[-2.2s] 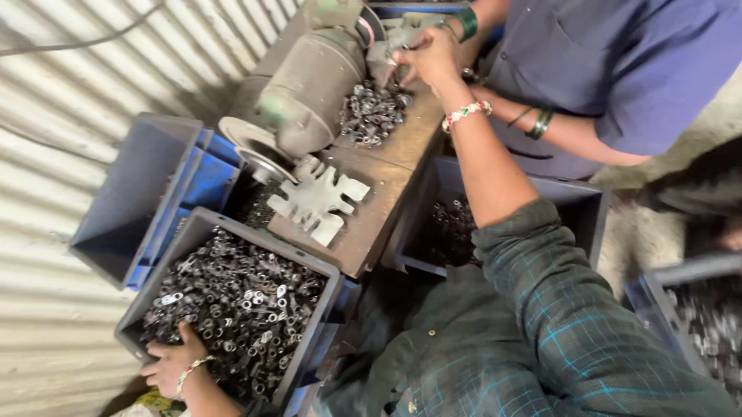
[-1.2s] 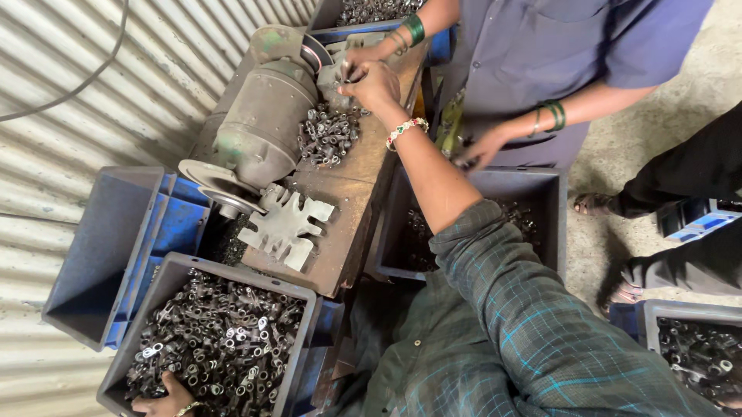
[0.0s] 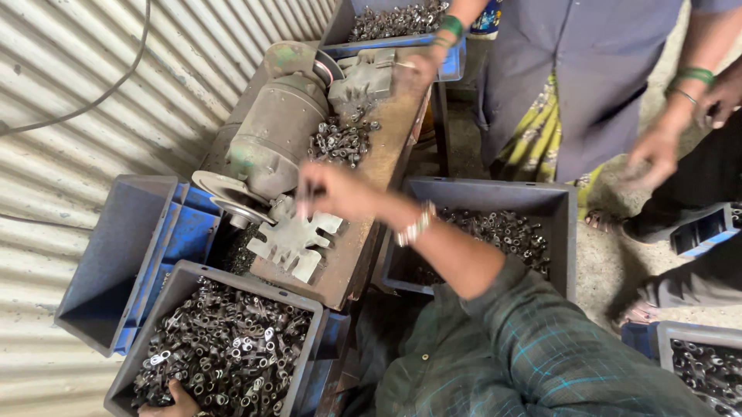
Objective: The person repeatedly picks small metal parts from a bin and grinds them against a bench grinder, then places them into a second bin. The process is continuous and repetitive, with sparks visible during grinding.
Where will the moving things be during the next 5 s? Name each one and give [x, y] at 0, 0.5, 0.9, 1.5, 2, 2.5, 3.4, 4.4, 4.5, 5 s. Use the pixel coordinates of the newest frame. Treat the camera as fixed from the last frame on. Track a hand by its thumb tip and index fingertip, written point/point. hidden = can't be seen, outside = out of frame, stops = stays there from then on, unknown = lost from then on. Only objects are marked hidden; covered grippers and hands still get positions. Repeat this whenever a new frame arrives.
small metal rocker arm: [308, 192] [329, 210] [348, 228] [346, 229] [316, 228] [292, 206] [218, 226] hidden hidden hidden
small metal rocker arm: hidden hidden hidden hidden hidden hidden hidden [254, 313] [254, 308] [310, 217]
left hand: [167, 360]/[122, 394] [176, 373]/[132, 411] [190, 375]/[152, 408] [194, 373]/[157, 406] [195, 370]/[158, 404] [194, 371]/[158, 404] [194, 362]/[157, 394] [191, 376]/[152, 412] [189, 375]/[147, 413] [193, 372]/[159, 405]
right hand: [300, 214]/[310, 196] [321, 345]/[315, 336] [358, 234]/[357, 236] [352, 234]/[354, 237] [314, 240]/[315, 224] [292, 216]/[300, 202] [237, 250]/[230, 237] [254, 318]/[247, 310] [255, 313]/[248, 305] [307, 229]/[305, 212]

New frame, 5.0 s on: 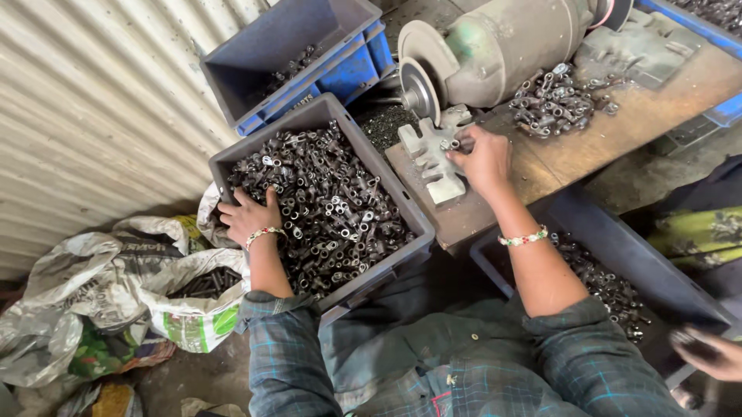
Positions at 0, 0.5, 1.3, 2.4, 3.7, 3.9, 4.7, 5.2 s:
small metal rocker arm: [459, 145] [455, 128] [454, 115] [452, 119] [432, 162] [426, 161] [336, 98] hidden
left hand: [273, 190]/[235, 192] [274, 190]/[236, 193] [276, 187]/[237, 189] [277, 185]/[238, 186] [279, 181]/[241, 185] stops
right hand: [448, 153]/[459, 137] [446, 137]/[457, 128] [443, 129]/[456, 119] [448, 127]/[452, 128] [442, 163]/[442, 161] [436, 165]/[435, 167] [344, 116]/[338, 97] [332, 167]/[324, 144]

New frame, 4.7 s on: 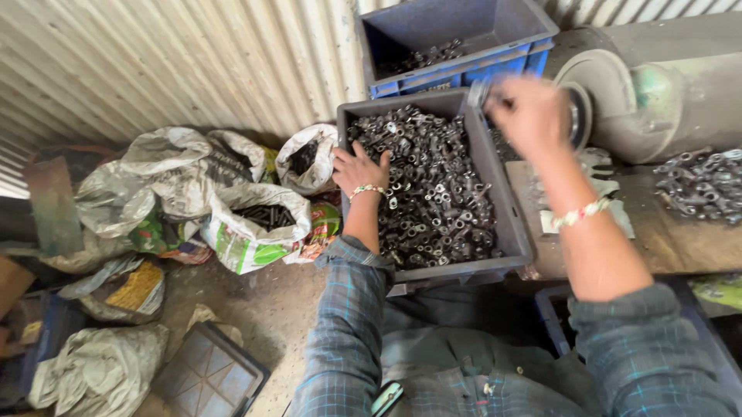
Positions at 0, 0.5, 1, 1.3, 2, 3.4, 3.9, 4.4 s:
small metal rocker arm: hidden hidden [458, 153] [581, 180] [578, 166] [564, 166] [574, 163] [567, 194]
right hand: [488, 117]/[492, 97] [438, 161]/[441, 136] [457, 161]/[463, 146] [565, 183]/[580, 169] [565, 172]/[585, 171] [571, 175]/[577, 171] [558, 168]/[579, 170] [565, 196]/[573, 195]

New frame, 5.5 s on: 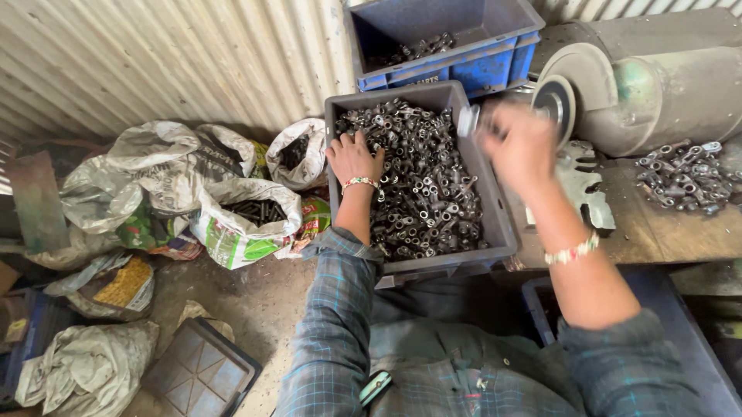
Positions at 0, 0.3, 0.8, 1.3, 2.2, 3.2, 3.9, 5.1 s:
small metal rocker arm: hidden hidden hidden hidden [481, 199] [567, 193] [571, 173] [572, 150]
right hand: [476, 143]/[487, 124] [456, 162]/[460, 155] [431, 232]/[432, 195] [438, 221]/[443, 201] [494, 193]/[485, 189] [562, 199]/[562, 181] [552, 176]/[569, 170] [551, 158]/[569, 150]

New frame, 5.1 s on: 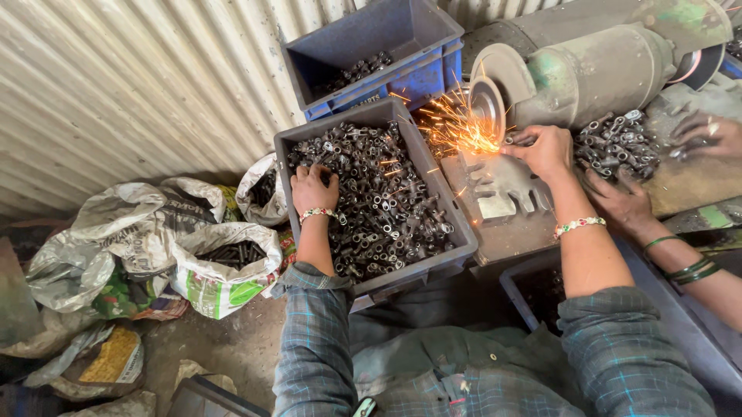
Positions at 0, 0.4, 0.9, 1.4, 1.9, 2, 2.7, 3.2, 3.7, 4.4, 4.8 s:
small metal rocker arm: [517, 139] [511, 142] [516, 157] [509, 152] [503, 144] [507, 157] [444, 227] hidden hidden hidden hidden
small metal rocker arm: hidden hidden hidden hidden hidden hidden hidden [333, 153] [402, 182] [512, 157] [510, 147]
left hand: [334, 176]/[325, 172] [333, 175]/[324, 171] [333, 174]/[323, 169] [334, 175]/[324, 170] [335, 175]/[324, 170] [335, 175]/[324, 170] [338, 174]/[322, 169] [338, 155]/[335, 149] [384, 180]/[391, 167] stops
right hand: [499, 150]/[514, 140] [498, 150]/[516, 141] [517, 160]/[517, 156] [503, 159]/[517, 150] [506, 152]/[511, 147] [508, 157]/[510, 157] [447, 229]/[445, 213] [400, 161]/[396, 142] [404, 194]/[403, 174] [500, 161]/[516, 158] [498, 150]/[514, 148]

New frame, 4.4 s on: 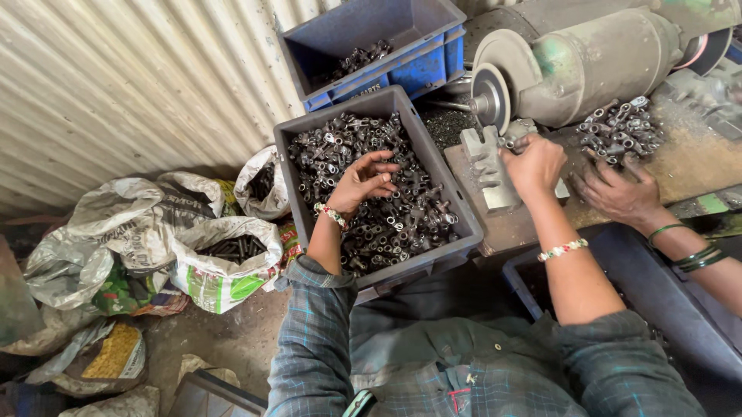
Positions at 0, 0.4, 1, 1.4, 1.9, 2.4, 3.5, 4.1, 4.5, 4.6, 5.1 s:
small metal rocker arm: [514, 146] [512, 136] [524, 129] [521, 128] [512, 157] [514, 140] [514, 147] [514, 132] [524, 140] [516, 155] [473, 178]
right hand: [502, 149]/[518, 147] [500, 139]/[516, 137] [507, 138]/[520, 126] [505, 140]/[521, 129] [524, 162]/[516, 160] [507, 148]/[522, 137] [514, 151]/[519, 143] [504, 138]/[522, 128] [510, 142]/[528, 140] [510, 154]/[520, 150] [487, 178]/[486, 186]

